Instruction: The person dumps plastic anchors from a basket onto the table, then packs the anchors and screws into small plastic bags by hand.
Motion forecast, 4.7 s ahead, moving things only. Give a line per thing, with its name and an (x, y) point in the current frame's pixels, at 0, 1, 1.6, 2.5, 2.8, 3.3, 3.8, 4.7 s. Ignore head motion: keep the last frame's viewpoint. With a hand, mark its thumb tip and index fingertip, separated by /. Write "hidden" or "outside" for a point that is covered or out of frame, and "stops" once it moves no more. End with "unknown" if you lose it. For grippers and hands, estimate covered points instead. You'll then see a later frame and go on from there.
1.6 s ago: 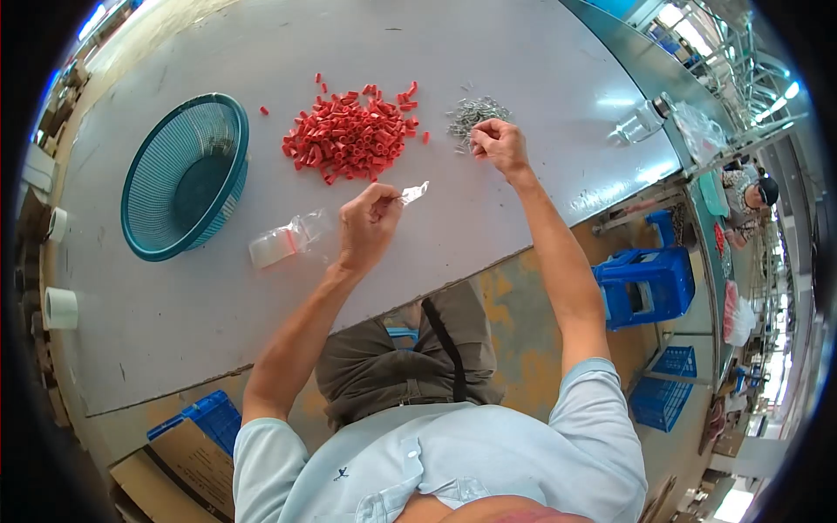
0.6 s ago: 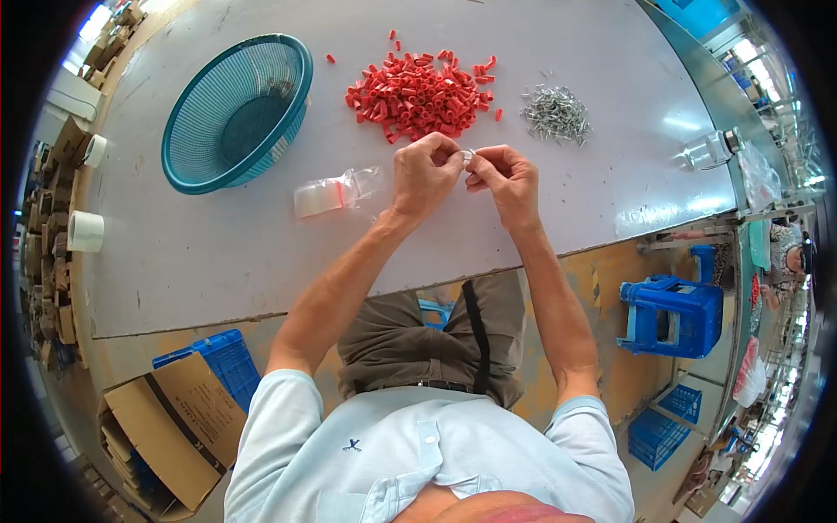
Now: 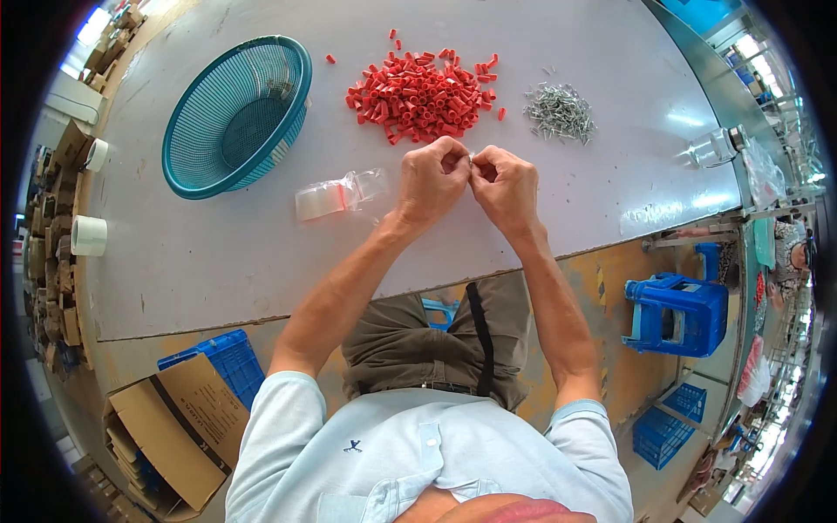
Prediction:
red plastic anchor: (501, 114) (501, 114) (501, 114) (501, 114) (501, 114) (501, 114) (472, 162) hidden
right hand: (474, 166)/(476, 160) (480, 168)/(479, 168) (496, 113)/(501, 98) (473, 166)/(476, 171) (477, 160)/(480, 171) (497, 139)/(492, 130) (471, 164)/(477, 161) (479, 159)/(487, 161)

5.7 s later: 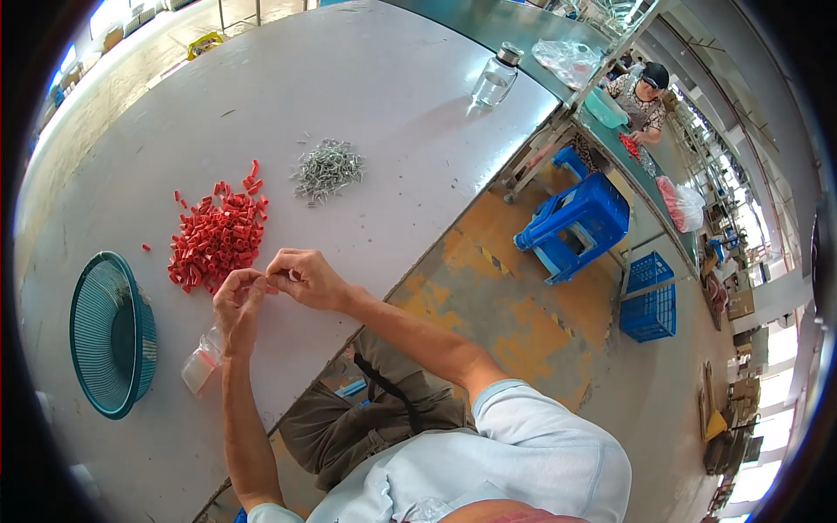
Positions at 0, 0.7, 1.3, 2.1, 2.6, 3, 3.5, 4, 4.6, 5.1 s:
small clear plastic bag: (265, 278) (288, 266) (274, 289) (275, 285) (273, 280) (230, 253) (164, 282) (114, 308) stops
small clear plastic bag: hidden hidden hidden hidden hidden hidden hidden hidden (227, 324) (252, 302)
left hand: (264, 280)/(262, 272) (268, 284)/(265, 275) (263, 285)/(263, 281) (266, 287)/(265, 284) (264, 289)/(265, 284) (184, 297)/(185, 290) (141, 326)/(129, 316) (198, 362)/(185, 350) (200, 362)/(184, 342) (243, 314)/(241, 304)
right hand: (271, 282)/(269, 278) (274, 270)/(271, 273) (277, 274)/(274, 276) (274, 281)/(272, 279) (278, 277)/(273, 276) (275, 253)/(269, 251) (279, 256)/(275, 256) (242, 318)/(235, 310) (236, 321)/(236, 318) (264, 311)/(266, 303)

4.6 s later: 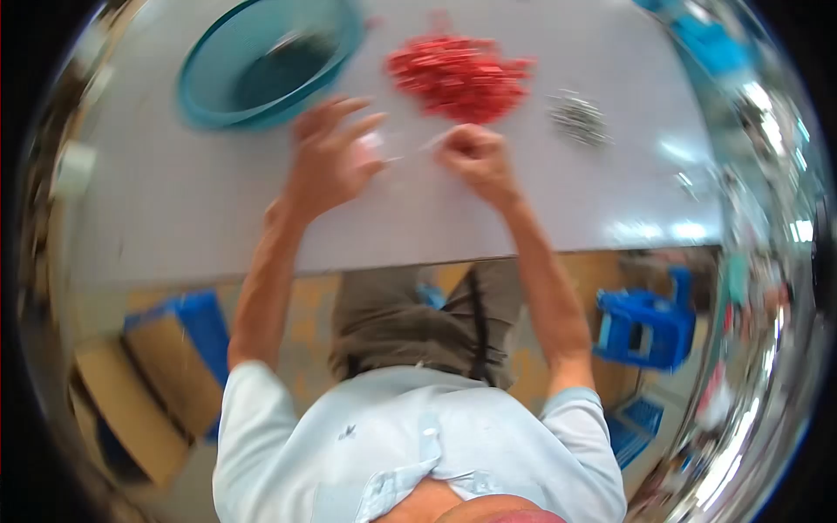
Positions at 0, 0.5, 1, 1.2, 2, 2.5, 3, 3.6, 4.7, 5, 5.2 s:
small clear plastic bag: (425, 148) (489, 157) (477, 151) (464, 142) (468, 149) (472, 130) (481, 151) (488, 151) (476, 150) stops
small metal screws: hidden hidden hidden hidden hidden hidden hidden (561, 132) (510, 142) (477, 144) (477, 148)
left hand: (370, 154)/(376, 123) (468, 156)/(472, 148) (464, 149)/(467, 145) (454, 134)/(454, 134) (467, 147)/(459, 147) (464, 136)/(461, 132) (473, 150)/(473, 145) (475, 156)/(476, 150) (469, 147)/(468, 144) stops
right hand: (437, 154)/(438, 151) (491, 174)/(495, 169) (489, 170)/(494, 166) (499, 154)/(508, 150) (481, 148)/(472, 146) (472, 146)/(476, 148) (485, 159)/(487, 158) (561, 139)/(565, 130) (510, 143)/(508, 136) (480, 149)/(485, 138) (481, 151)/(485, 142)

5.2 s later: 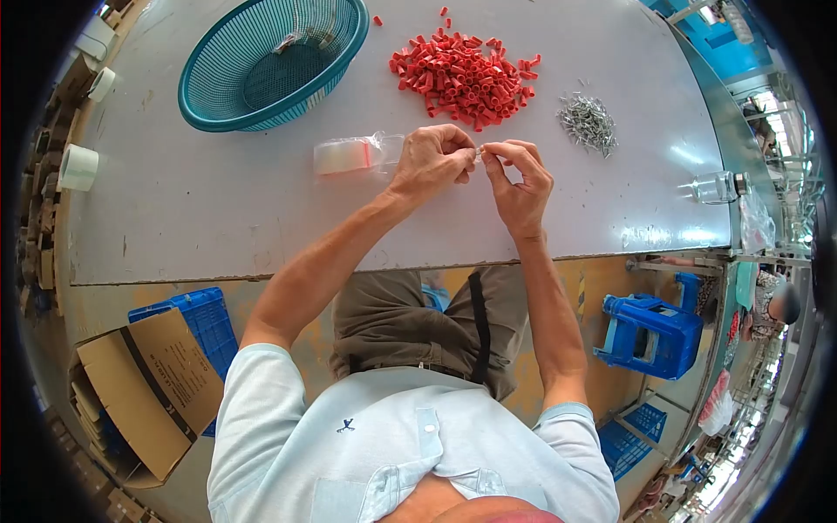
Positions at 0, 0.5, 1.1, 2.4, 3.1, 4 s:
left hand: (473, 150)/(473, 151) (475, 153)/(476, 154) (478, 155)/(477, 154) (481, 166)/(485, 160) (482, 155)/(483, 151) (472, 147)/(474, 140)
right hand: (485, 153)/(489, 145) (490, 157)/(491, 148) (485, 164)/(491, 154) (492, 164)/(495, 165) (555, 135)/(558, 133) (514, 153)/(514, 154)

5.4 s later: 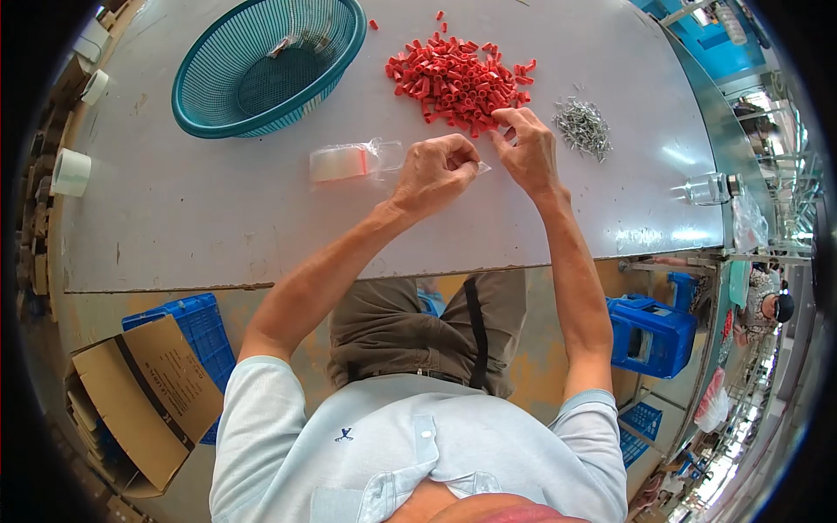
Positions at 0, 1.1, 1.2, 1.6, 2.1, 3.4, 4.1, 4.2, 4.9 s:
small clear plastic bag: (481, 167) (475, 144) (468, 132) (479, 148) (479, 159) (474, 154) (490, 169) (492, 168) (485, 171)
red plastic anchor: hidden (476, 156) (478, 155) (479, 157) hidden (473, 152) (476, 164) (477, 165) (480, 177)
left hand: (473, 164)/(474, 162) (469, 147)/(470, 140) (472, 152)/(475, 144) (476, 155)/(483, 149) (471, 156)/(477, 151) (466, 147)/(469, 143) (479, 166)/(479, 161) stops
right hand: (493, 132)/(496, 114) (481, 163)/(479, 163) (484, 161)/(481, 163) (487, 156)/(483, 159) (485, 159)/(484, 158) (493, 154)/(495, 147) (495, 163)/(494, 161) stops

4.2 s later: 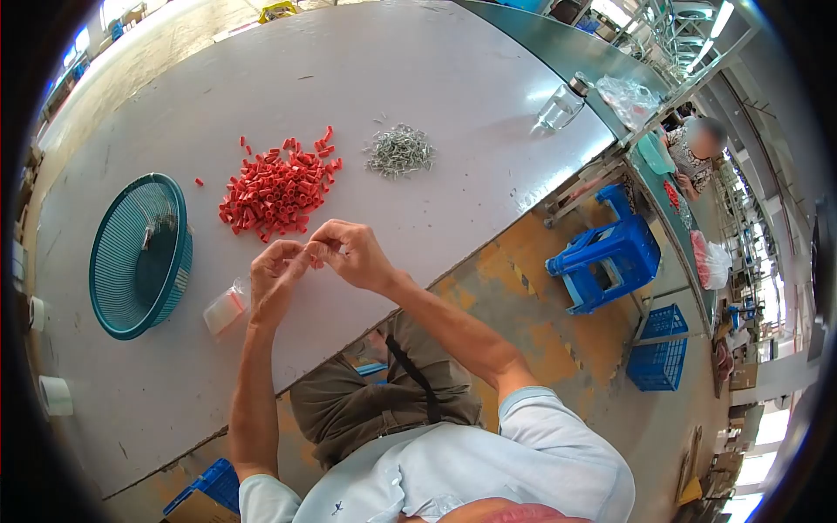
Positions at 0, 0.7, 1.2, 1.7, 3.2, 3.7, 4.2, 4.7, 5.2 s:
small clear plastic bag: (314, 252) (312, 258) (308, 266) (136, 297) stops
left hand: (307, 255)/(308, 251) (303, 257)/(303, 250) (293, 258)/(292, 252) (127, 255)/(119, 245) (240, 297)/(239, 277) (247, 304)/(240, 286) stops
right hand: (311, 248)/(312, 245) (318, 248)/(315, 246) (316, 249)/(309, 248) (339, 243)/(333, 241) (245, 282)/(246, 279) (252, 290)/(247, 281) (244, 284)/(246, 279) (643, 182)/(648, 178) (706, 226)/(711, 206)

